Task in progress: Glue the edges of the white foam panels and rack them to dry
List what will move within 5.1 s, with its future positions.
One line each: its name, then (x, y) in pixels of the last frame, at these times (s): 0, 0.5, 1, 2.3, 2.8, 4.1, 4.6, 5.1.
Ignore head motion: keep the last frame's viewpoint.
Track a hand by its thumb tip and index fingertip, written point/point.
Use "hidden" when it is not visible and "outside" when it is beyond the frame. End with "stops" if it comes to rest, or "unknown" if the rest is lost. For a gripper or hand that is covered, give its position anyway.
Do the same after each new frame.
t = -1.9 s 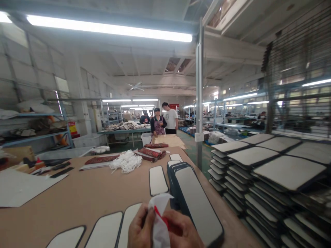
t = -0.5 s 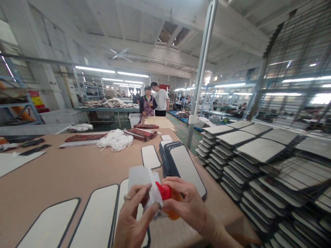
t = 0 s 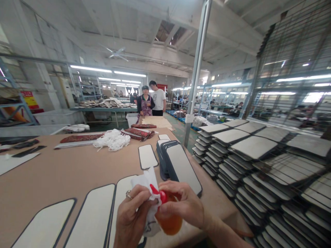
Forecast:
glue squeeze bottle with red nozzle: (169, 214) (190, 193) (177, 179) (164, 198) (172, 205) stops
white wiping cloth: (147, 196) (147, 207) (152, 191) (146, 189) (158, 215) (167, 214) (172, 217) (171, 216)
left hand: (155, 195)/(157, 205) (139, 202)/(137, 191) (176, 202)/(166, 188) (157, 200)/(156, 197) (166, 214)/(162, 208) (173, 202)/(165, 199) (169, 206)/(163, 210) (172, 212)/(170, 215)
right hand: (155, 213)/(160, 211) (199, 170)/(187, 170) (175, 178)/(173, 168) (168, 202)/(165, 183) (175, 212)/(175, 190) (180, 217)/(177, 198) (177, 230)/(176, 203) (178, 223)/(168, 214)

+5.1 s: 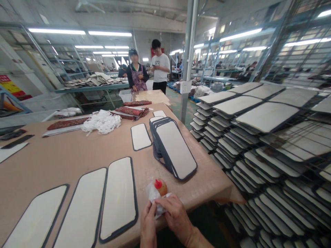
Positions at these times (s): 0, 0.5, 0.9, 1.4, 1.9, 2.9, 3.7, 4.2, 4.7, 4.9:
glue squeeze bottle with red nozzle: (161, 187) (161, 187) (161, 187) (161, 187) (158, 186) (158, 185) (158, 184) (153, 185) (156, 184) (157, 184)
white wiping cloth: (157, 201) (156, 208) (158, 222) (184, 196) (166, 186) (174, 179) (170, 191) (167, 182) stops
left hand: (158, 198)/(158, 199) (156, 216)/(162, 206) (154, 224)/(158, 219) (151, 196)/(144, 183) (155, 190)/(153, 181) (162, 191)/(155, 179) (163, 187)/(154, 180) (158, 192)/(153, 182) (157, 190)/(154, 181) (159, 191)/(155, 180)
right hand: (165, 207)/(153, 201) (163, 214)/(154, 219) (164, 218)/(157, 222) (196, 187)/(190, 187) (167, 190)/(161, 175) (180, 171)/(175, 165) (169, 174)/(170, 177) (171, 182)/(164, 171) (166, 186)/(160, 183) (166, 183)/(161, 185)

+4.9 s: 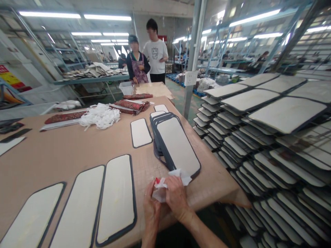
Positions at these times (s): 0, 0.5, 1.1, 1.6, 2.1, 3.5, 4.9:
glue squeeze bottle with red nozzle: (157, 187) (163, 193) (162, 200) (161, 205) hidden (164, 196) (164, 196)
white wiping cloth: (170, 184) (180, 181) (173, 179) (168, 185) (163, 190) (169, 188) (201, 162)
left hand: (159, 193)/(155, 182) (162, 195)/(159, 183) (163, 206)/(157, 189) (163, 210)/(159, 195) unknown
right hand: (167, 186)/(162, 189) (180, 171)/(181, 173) (162, 189)/(161, 193) (161, 190)/(162, 190) (168, 193)/(164, 189) (164, 189)/(166, 190) (195, 156)/(196, 156)

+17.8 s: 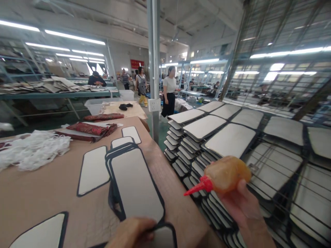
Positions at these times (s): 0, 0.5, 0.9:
glue squeeze bottle with red nozzle: (225, 176) (205, 175) (192, 172)
white foam panel with dark border: (155, 239) outside outside
left hand: (150, 228)/(156, 230) (139, 225)/(137, 238) (132, 235)/(122, 240)
right hand: (243, 177)/(225, 159) (225, 178)/(205, 153) (208, 172)/(194, 155)

